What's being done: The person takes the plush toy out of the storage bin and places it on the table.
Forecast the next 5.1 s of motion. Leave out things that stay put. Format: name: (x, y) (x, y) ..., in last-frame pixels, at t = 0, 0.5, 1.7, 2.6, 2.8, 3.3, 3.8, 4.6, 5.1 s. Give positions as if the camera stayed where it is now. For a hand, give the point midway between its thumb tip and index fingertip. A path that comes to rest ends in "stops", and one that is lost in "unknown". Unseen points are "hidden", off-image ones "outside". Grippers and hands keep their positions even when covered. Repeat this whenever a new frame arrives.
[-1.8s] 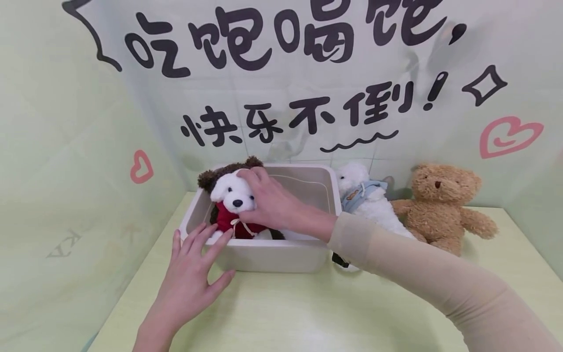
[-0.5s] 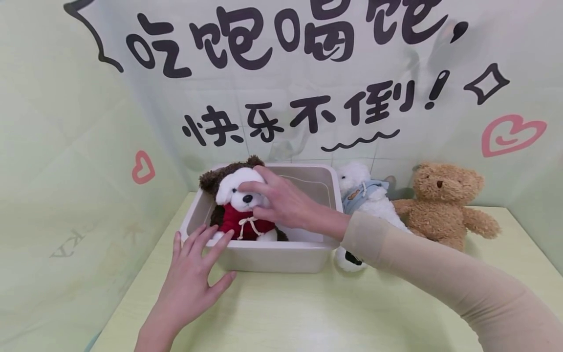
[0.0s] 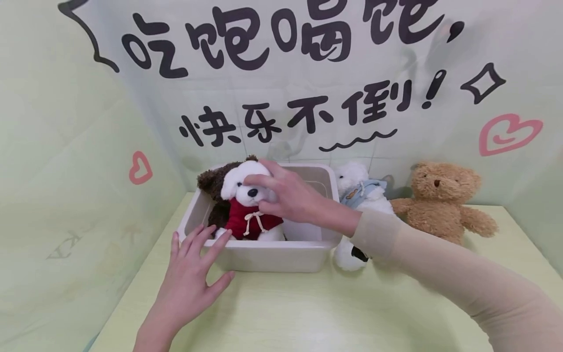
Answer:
white plush dog in red hoodie: (251, 205) (278, 198) (334, 167) (394, 203) (398, 213) (392, 230) (385, 252) (382, 268) (382, 273)
right hand: (247, 192) (271, 179) (339, 149) (409, 186) (411, 197) (407, 217) (395, 240) (382, 258) (382, 260)

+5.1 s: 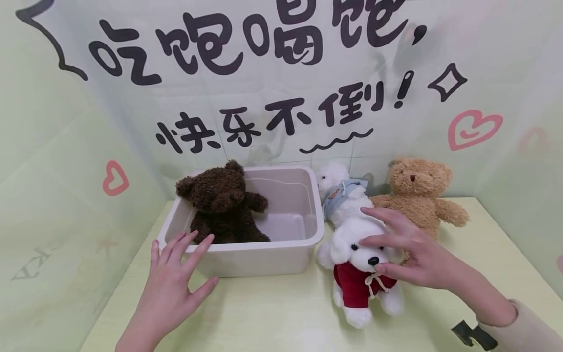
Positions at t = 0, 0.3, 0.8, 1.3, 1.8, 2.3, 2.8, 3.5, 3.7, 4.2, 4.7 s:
white plush dog in red hoodie: (362, 270) (361, 271) (364, 277) (365, 282) (366, 291) (371, 308) stops
right hand: (360, 257) (359, 256) (358, 265) (359, 274) (355, 271) (322, 242) (275, 230) (242, 206) (233, 199) (206, 194) (196, 186)

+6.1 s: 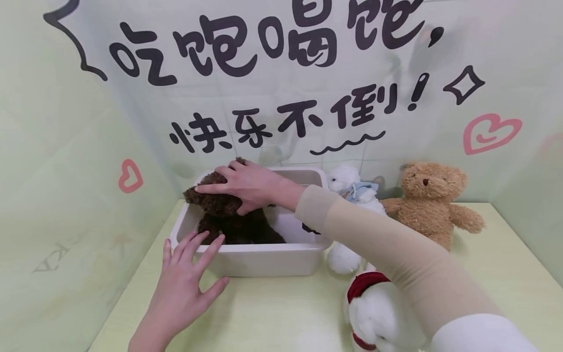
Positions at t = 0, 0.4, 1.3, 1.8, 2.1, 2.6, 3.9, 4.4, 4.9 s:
dark brown teddy bear: (235, 215) (239, 211) (251, 188) (264, 160) (282, 144) (339, 124) (442, 181) (473, 226) (478, 255)
right hand: (210, 203) (213, 197) (228, 167) (247, 130) (272, 111) (343, 88) (455, 150) (481, 192) (478, 219)

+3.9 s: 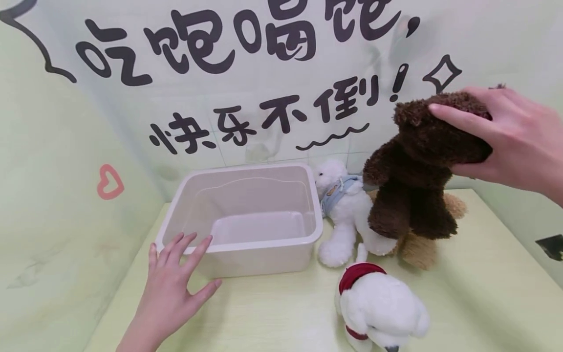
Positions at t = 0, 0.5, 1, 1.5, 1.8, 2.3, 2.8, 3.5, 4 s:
dark brown teddy bear: (422, 170) (455, 213) (462, 242) (459, 252) (459, 255) (459, 253) (461, 255) (465, 259) (468, 264)
right hand: (433, 139) (461, 179) (459, 206) (459, 213) (453, 217) (451, 215) (454, 215) (459, 214) (459, 210)

